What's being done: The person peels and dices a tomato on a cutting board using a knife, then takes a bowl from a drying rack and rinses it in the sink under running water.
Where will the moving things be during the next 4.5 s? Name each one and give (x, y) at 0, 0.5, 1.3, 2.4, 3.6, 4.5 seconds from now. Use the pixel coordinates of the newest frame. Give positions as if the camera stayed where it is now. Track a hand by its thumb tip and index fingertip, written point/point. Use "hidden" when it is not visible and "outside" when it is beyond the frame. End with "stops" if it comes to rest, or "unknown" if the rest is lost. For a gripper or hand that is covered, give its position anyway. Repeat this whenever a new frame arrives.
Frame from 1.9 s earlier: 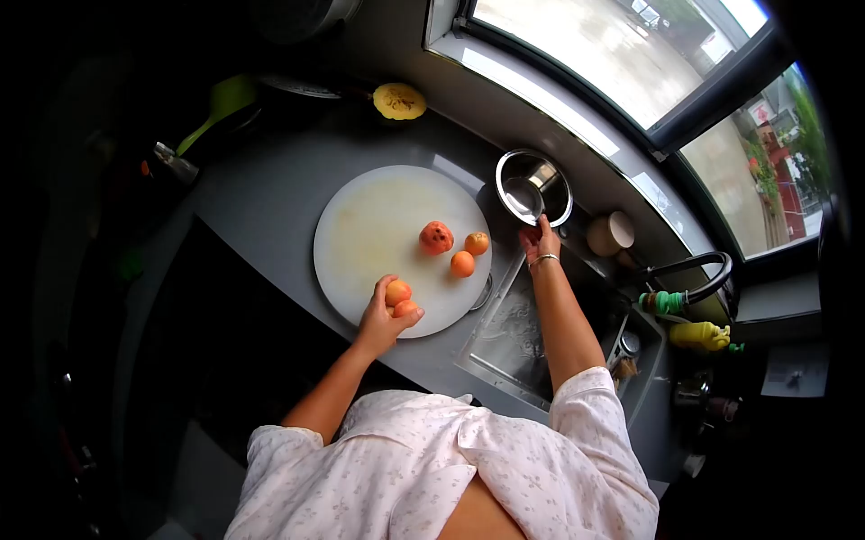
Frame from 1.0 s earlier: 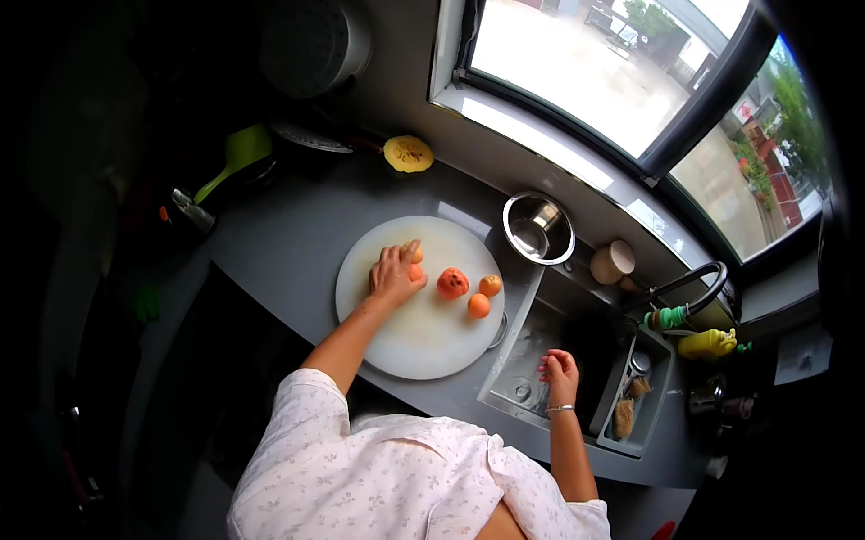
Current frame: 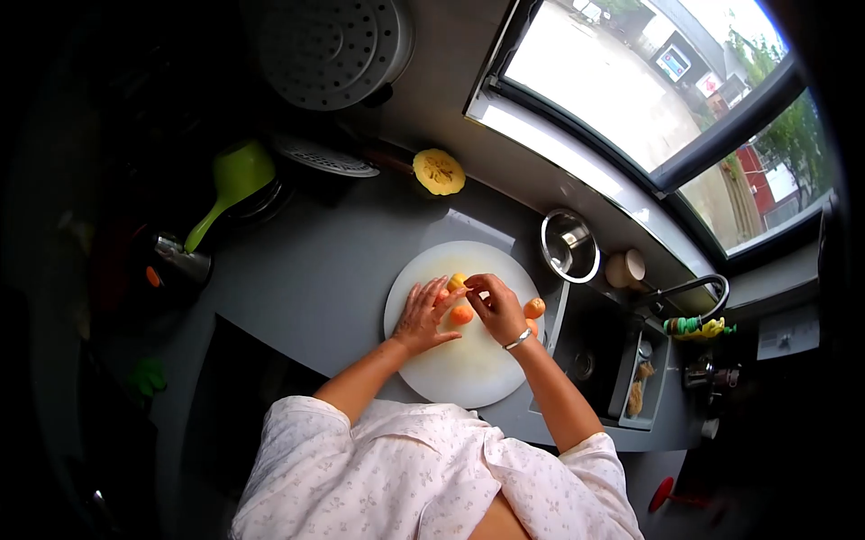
large red tomato: (503, 313) (503, 313) (503, 313) (506, 311) (521, 396) (521, 393)
cleaver knife: (368, 153) (343, 146) (339, 158) (624, 338) (580, 355) (461, 407)
left hand: (457, 336)/(461, 290) (457, 333)/(457, 287) (455, 331)/(454, 287) (507, 336)/(516, 297) (543, 423)/(536, 385) (524, 389)/(534, 396)
right hand: (470, 295)/(470, 284) (404, 181)/(392, 157) (404, 179)/(399, 163) (600, 379)/(597, 381) (582, 414)/(580, 411) (534, 443)/(543, 423)

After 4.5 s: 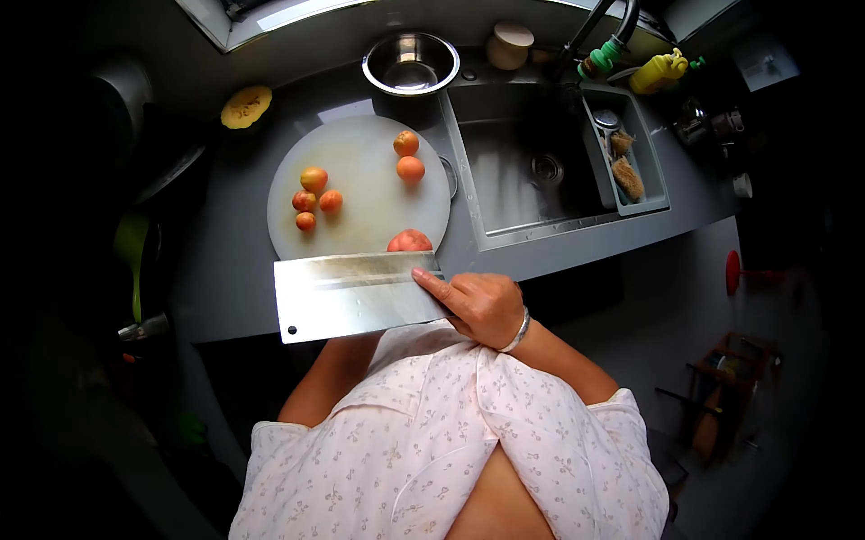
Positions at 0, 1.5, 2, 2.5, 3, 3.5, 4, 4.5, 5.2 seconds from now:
large red tomato: (409, 244) (420, 266) (396, 283) (392, 267) (397, 263) (505, 252) (657, 270) (695, 238) (709, 205)
cleaver knife: (362, 294) (378, 309) (393, 257) (344, 314) (352, 314) (492, 297) (665, 301) (701, 254) (716, 217)
left hand: (378, 243)/(406, 242) (393, 264)/(414, 260) (390, 293)/(402, 266) (367, 267)/(386, 265) (374, 263)/(391, 252) (495, 248)/(509, 238) (655, 266)/(657, 257) (701, 237)/(695, 230) (713, 199)/(708, 199)
right hand: (442, 299)/(416, 272) (452, 317)/(433, 293) (450, 308)/(438, 276) (420, 324)/(397, 300) (429, 326)/(411, 303) (541, 326)/(547, 301) (677, 329)/(689, 312) (711, 279)/(719, 260) (724, 236)/(731, 220)

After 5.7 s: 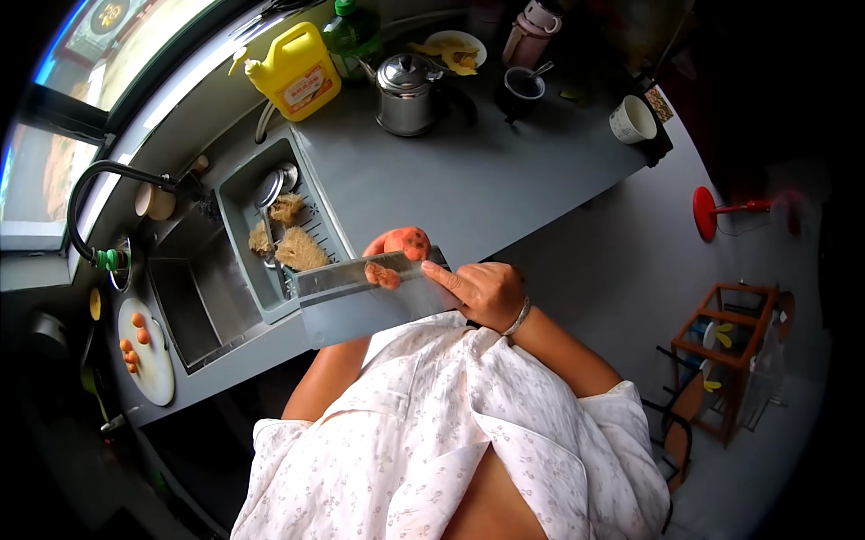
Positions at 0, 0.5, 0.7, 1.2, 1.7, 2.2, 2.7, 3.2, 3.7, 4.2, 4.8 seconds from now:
large red tomato: (407, 244) (408, 247) (406, 236) (415, 218) (413, 226) (412, 216) (407, 209) (398, 233) (402, 215) (391, 224) (396, 227)
cleaver knife: (376, 296) (436, 211) (448, 194) (379, 267) (370, 274) (377, 272) (388, 256) (418, 209) (375, 261) (373, 278) (388, 275)
left hand: (383, 257)/(405, 237) (409, 268)/(404, 232) (409, 256)/(405, 220) (395, 222)/(404, 202) (390, 234)/(398, 221) (403, 226)/(397, 198) (381, 216)/(393, 201) (407, 253)/(389, 219) (360, 221)/(408, 215) (356, 248)/(391, 220) (372, 244)/(395, 225)
right hand: (449, 286)/(427, 265) (485, 248)/(477, 223) (490, 245)/(484, 223) (459, 261)/(433, 231) (451, 254)/(419, 235) (453, 258)/(429, 233) (467, 243)/(440, 220) (481, 242)/(465, 213) (454, 257)/(427, 229) (454, 258)/(423, 238) (466, 254)/(439, 235)

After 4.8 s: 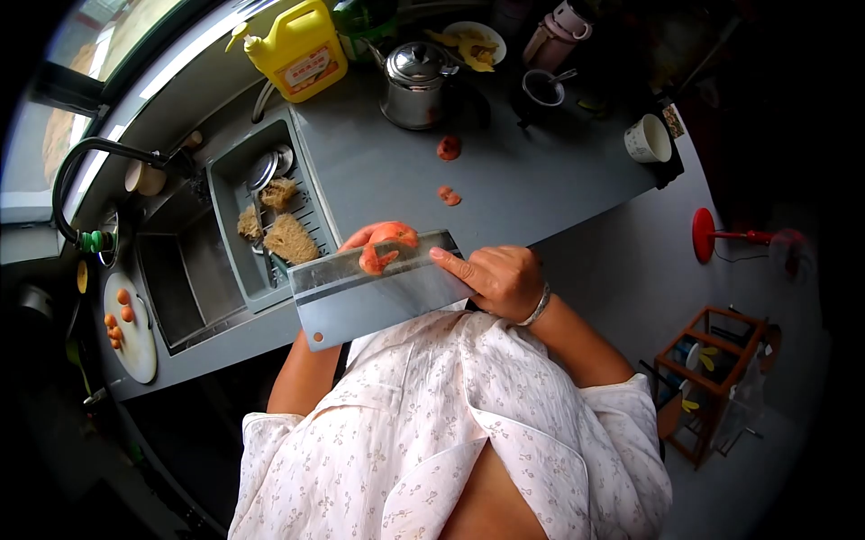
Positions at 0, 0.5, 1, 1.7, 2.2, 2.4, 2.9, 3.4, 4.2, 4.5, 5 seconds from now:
large red tomato: (392, 234) (401, 245) (409, 255) (369, 244) (359, 234) (356, 227) (369, 219) (360, 219) (375, 220) (374, 217) (370, 249)
cleaver knife: (378, 288) (404, 268) (421, 174) (394, 159) (426, 175) (371, 156) (315, 294) (329, 286) (335, 294) (346, 276) (384, 217)
left hand: (364, 251)/(390, 229) (376, 250)/(404, 233) (407, 276)/(404, 234) (352, 237)/(365, 215) (330, 240)/(360, 210) (336, 244)/(365, 214) (344, 231)/(371, 206) (302, 251)/(360, 238) (318, 245)/(377, 213) (326, 232)/(388, 217) (367, 263)/(357, 219)
right hand: (463, 272)/(437, 251) (472, 255)/(454, 234) (450, 250)/(455, 220) (439, 231)/(434, 191) (447, 221)/(444, 192) (435, 233)/(431, 194) (413, 287)/(377, 266) (424, 271)/(393, 253) (424, 277)/(393, 259) (433, 262)/(408, 245) (456, 250)/(440, 218)

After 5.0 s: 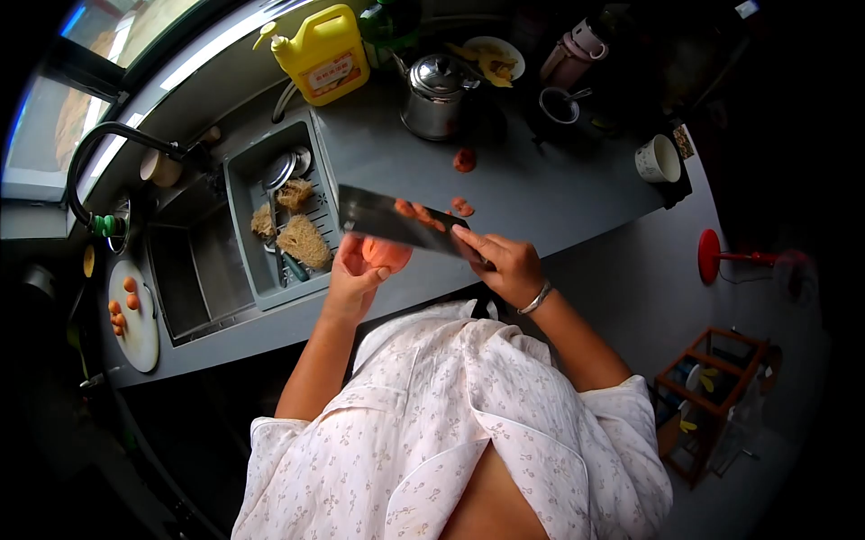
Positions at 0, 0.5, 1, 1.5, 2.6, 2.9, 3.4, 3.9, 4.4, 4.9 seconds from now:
large red tomato: (387, 252) (395, 235) (403, 219) (392, 228) (407, 214) (404, 223) (406, 225) (405, 223) (408, 220) (402, 248)
cleaver knife: (401, 223) (370, 236) (359, 275) (366, 282) (375, 252) (365, 284) (368, 292) (385, 279) (400, 259) (414, 215)
left hand: (384, 266)/(375, 223) (370, 231)/(395, 227) (338, 230)/(378, 252) (359, 226)/(384, 227) (393, 236)/(397, 210) (399, 275)/(387, 207) (403, 280)/(390, 213) (407, 250)/(393, 215) (389, 220)/(414, 214) (413, 275)/(398, 225)
right hand: (469, 258)/(456, 227) (457, 268)/(441, 228) (446, 274)/(421, 251) (455, 272)/(434, 252) (463, 275)/(442, 242) (452, 283)/(424, 263) (453, 286)/(425, 264) (466, 274)/(440, 252) (478, 259)/(457, 238) (483, 255)/(466, 225)

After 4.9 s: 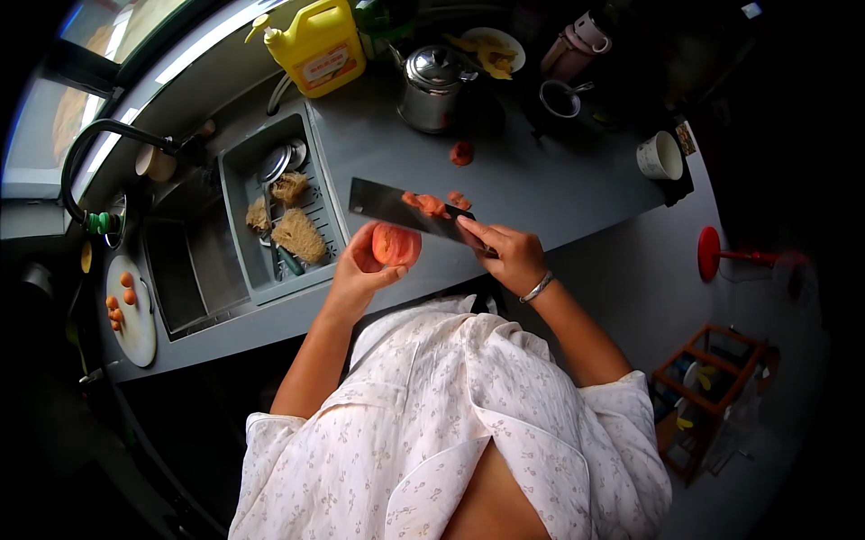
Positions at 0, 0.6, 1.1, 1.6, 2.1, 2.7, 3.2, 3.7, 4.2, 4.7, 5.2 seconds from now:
large red tomato: (396, 244) (381, 243) (383, 240) (392, 254) (405, 221) (402, 247) (406, 226) (412, 227) (408, 228) (414, 229) hidden
cleaver knife: (408, 211) (439, 183) (443, 177) (367, 223) (354, 274) (392, 213) (359, 285) (365, 293) (376, 286) (384, 284) (411, 267)
left hand: (406, 272)/(393, 220) (364, 251)/(392, 221) (357, 236)/(387, 219) (360, 223)/(402, 219) (331, 236)/(373, 266) (395, 251)/(409, 224) (330, 248)/(403, 221) (367, 245)/(403, 216) (373, 239)/(406, 217) (376, 239)/(408, 221) (393, 256)/(417, 234)
right hand: (479, 251)/(462, 221) (467, 250)/(465, 242) (467, 249)/(465, 243) (448, 275)/(435, 231) (441, 278)/(418, 248) (468, 262)/(453, 222) (445, 282)/(420, 261) (453, 286)/(430, 265) (460, 280)/(436, 260) (464, 273)/(444, 254) (482, 261)/(464, 244)

